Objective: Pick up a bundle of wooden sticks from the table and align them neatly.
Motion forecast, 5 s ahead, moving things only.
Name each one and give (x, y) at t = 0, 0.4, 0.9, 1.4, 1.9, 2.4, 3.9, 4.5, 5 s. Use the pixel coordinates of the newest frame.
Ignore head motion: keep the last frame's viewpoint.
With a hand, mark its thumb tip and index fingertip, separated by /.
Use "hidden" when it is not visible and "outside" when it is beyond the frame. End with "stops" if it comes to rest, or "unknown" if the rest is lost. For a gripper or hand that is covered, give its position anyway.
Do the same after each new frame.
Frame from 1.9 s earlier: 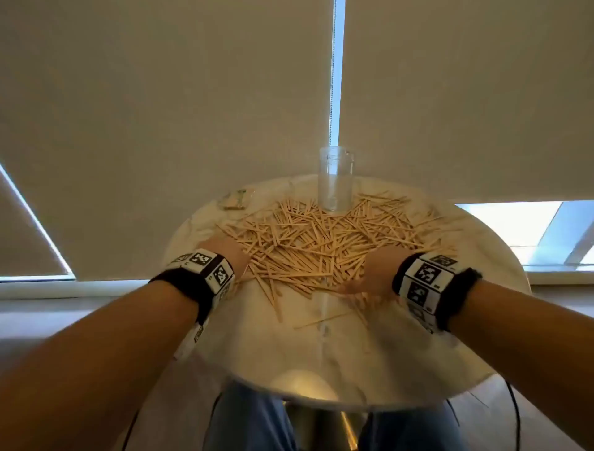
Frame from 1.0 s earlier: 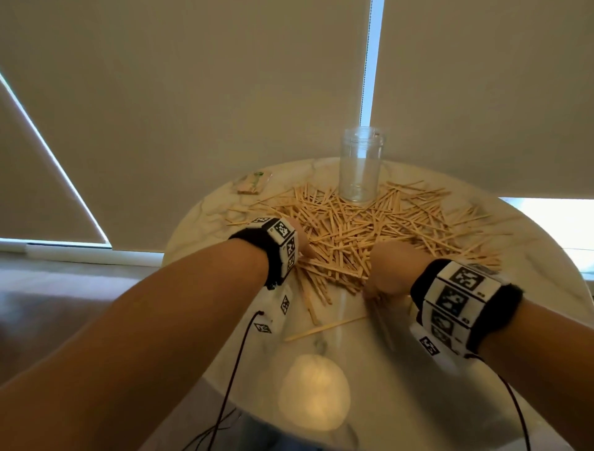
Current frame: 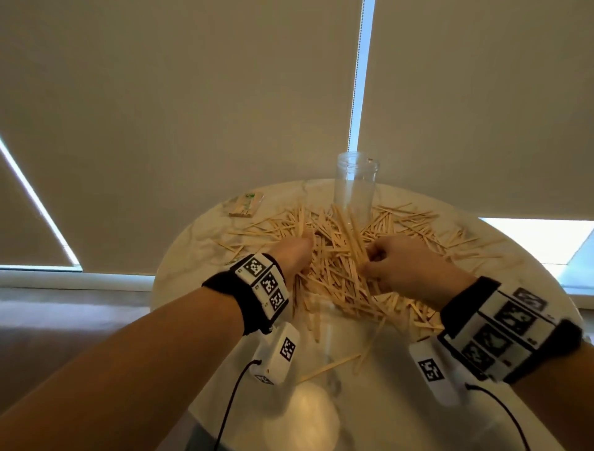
bundle of wooden sticks: (302, 244) (307, 240) (281, 232) (282, 215) (294, 204) (300, 198) (292, 201) (318, 215) (335, 217)
left hand: (313, 233)/(308, 255) (297, 222)/(298, 234) (289, 211)/(290, 231) (283, 194)/(287, 199) (296, 188)/(299, 190) (306, 182)/(311, 184) (298, 169)/(301, 183) (278, 132)/(292, 156) (310, 154)/(321, 178)
right hand: (355, 266)/(359, 267) (321, 257)/(322, 260) (316, 298)/(321, 232) (308, 273)/(310, 274) (314, 279)/(319, 268) (319, 268)/(321, 236) (309, 267)/(314, 249) (342, 242)/(350, 257) (339, 234)/(353, 240)

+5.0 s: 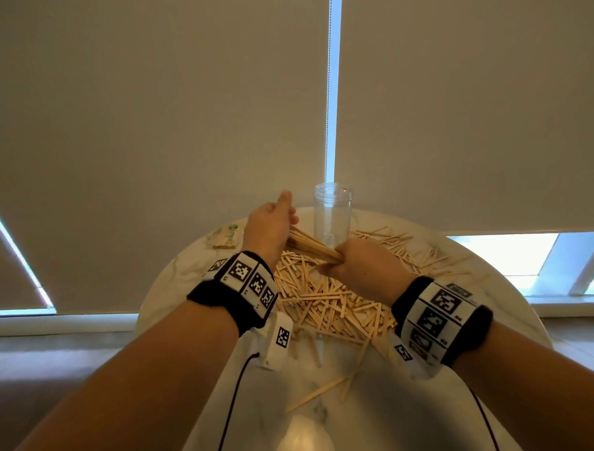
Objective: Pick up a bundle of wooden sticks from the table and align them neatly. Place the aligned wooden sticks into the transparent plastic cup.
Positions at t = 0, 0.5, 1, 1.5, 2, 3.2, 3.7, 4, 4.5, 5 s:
bundle of wooden sticks: (314, 246) (328, 248) (351, 184) (331, 204) (331, 224) stops
bundle of wooden sticks: hidden hidden hidden hidden hidden hidden hidden hidden (295, 247) (298, 232)
left hand: (286, 191)/(297, 212) (328, 217)/(320, 238) (313, 199)/(305, 200) (347, 202)/(322, 185) (327, 230)/(309, 233) (291, 275)/(284, 276) unknown
right hand: (317, 262)/(331, 267) (315, 262)/(337, 256) (341, 181)/(358, 190) (334, 197)/(340, 194) (330, 180)/(340, 187) (326, 296)/(342, 295) (332, 297)/(340, 297) (341, 290)/(345, 282) (341, 252)/(341, 247) (308, 243)/(298, 238)

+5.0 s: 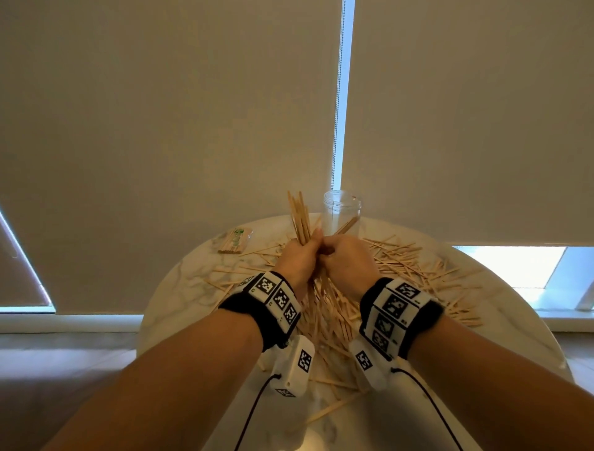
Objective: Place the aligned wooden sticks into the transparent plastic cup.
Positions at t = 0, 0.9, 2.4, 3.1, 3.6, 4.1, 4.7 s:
bundle of wooden sticks: (307, 240) (295, 227) (357, 235) (346, 236) (342, 255) (300, 231) (311, 227)
left hand: (318, 228)/(326, 244) (300, 212)/(303, 216) (372, 249)/(368, 267) (364, 241)/(358, 256) (363, 233)/(361, 250) (304, 205)/(309, 216) (329, 208)/(322, 207)
right hand: (318, 252)/(308, 247) (308, 276)/(316, 283) (377, 172)/(365, 175) (367, 153)/(357, 171) (341, 180)/(341, 194) (310, 287)/(315, 269) (331, 256)/(337, 269)

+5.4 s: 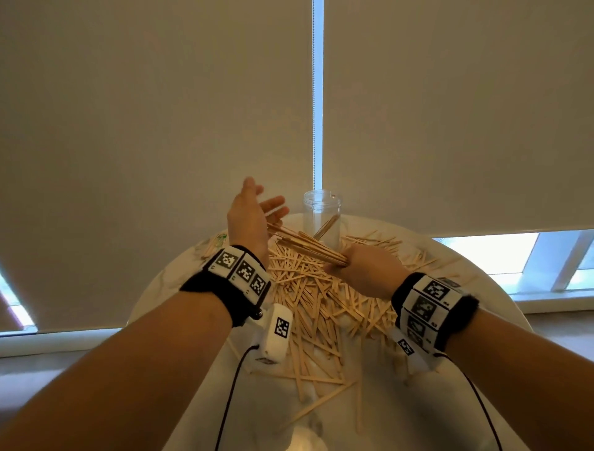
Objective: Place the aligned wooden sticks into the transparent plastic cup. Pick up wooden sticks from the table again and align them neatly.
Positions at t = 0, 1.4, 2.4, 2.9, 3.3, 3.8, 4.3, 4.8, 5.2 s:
bundle of wooden sticks: (307, 245) (322, 251) (320, 214) (321, 201) (322, 212) (324, 229) stops
left hand: (252, 182)/(268, 192) (314, 228)/(317, 244) (294, 199)/(306, 223) (337, 212)/(306, 188) (329, 218)/(308, 192) (318, 252)/(296, 251) (321, 317)/(292, 308) (292, 290)/(282, 294) (281, 294)/(281, 299)
right hand: (323, 261)/(340, 274) (330, 254)/(340, 256) (322, 203)/(343, 220) (315, 196)/(330, 189) unknown

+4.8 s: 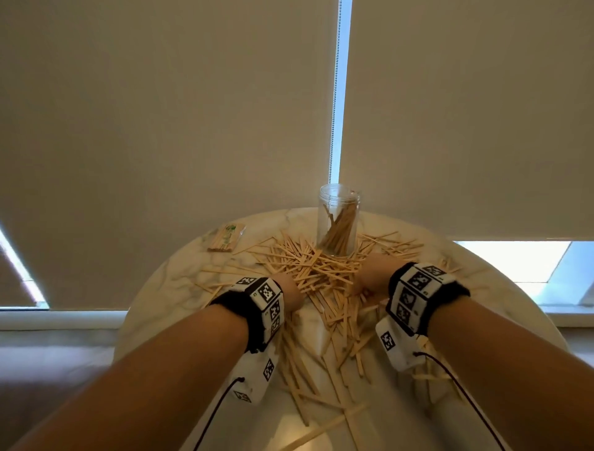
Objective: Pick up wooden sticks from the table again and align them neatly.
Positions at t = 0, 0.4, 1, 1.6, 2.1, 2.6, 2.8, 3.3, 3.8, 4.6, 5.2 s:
bundle of wooden sticks: hidden (297, 295) (313, 256) (298, 257) (304, 248) (286, 242) (284, 238) (256, 218) (325, 247) (285, 244) (307, 261)
left hand: (301, 293)/(290, 296) (289, 298)/(289, 302) (311, 249)/(316, 250) (306, 240)/(314, 257) (306, 231)/(314, 238) (285, 220)/(292, 224) (283, 210)/(289, 219) (252, 193)/(267, 205) (336, 244)/(336, 256) (276, 214)/(281, 217) (269, 197)/(267, 210)
right hand: (350, 292)/(360, 289) (351, 293)/(361, 299) (320, 268)/(316, 279) (337, 244)/(329, 203) (313, 259)/(308, 259) (302, 317)/(317, 311) (311, 301)/(310, 307) (327, 278)/(333, 289) (342, 206)/(342, 207) (302, 294)/(321, 268) (313, 277)/(332, 296)

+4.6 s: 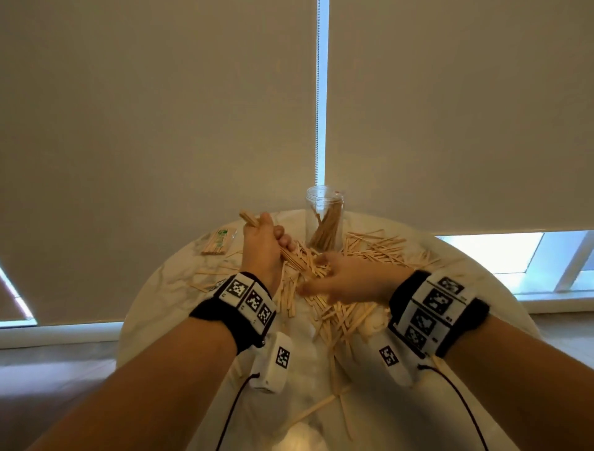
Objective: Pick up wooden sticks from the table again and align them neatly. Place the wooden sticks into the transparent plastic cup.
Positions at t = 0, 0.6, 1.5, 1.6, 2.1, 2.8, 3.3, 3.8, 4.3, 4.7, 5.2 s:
bundle of wooden sticks: (276, 243) (297, 258) (322, 233) (344, 209) (327, 205) (329, 222) stops
left hand: (266, 214)/(271, 217) (259, 199)/(258, 212) (309, 201)/(316, 230) (303, 203)/(309, 218) (333, 208)/(303, 183) (331, 212)/(309, 188) (291, 257)/(280, 263) (269, 378)/(240, 375) (287, 328)/(254, 313) (283, 326)/(268, 324) (290, 331)/(280, 339)
right hand: (293, 284)/(309, 262) (302, 270)/(320, 287) (326, 218)/(340, 242) (342, 194)/(361, 217) (318, 188)/(330, 187) (314, 189)/(317, 191) (354, 241)/(364, 247) (427, 314)/(472, 341) (347, 301)/(384, 313) (345, 312)/(371, 316) (353, 312)/(372, 315)

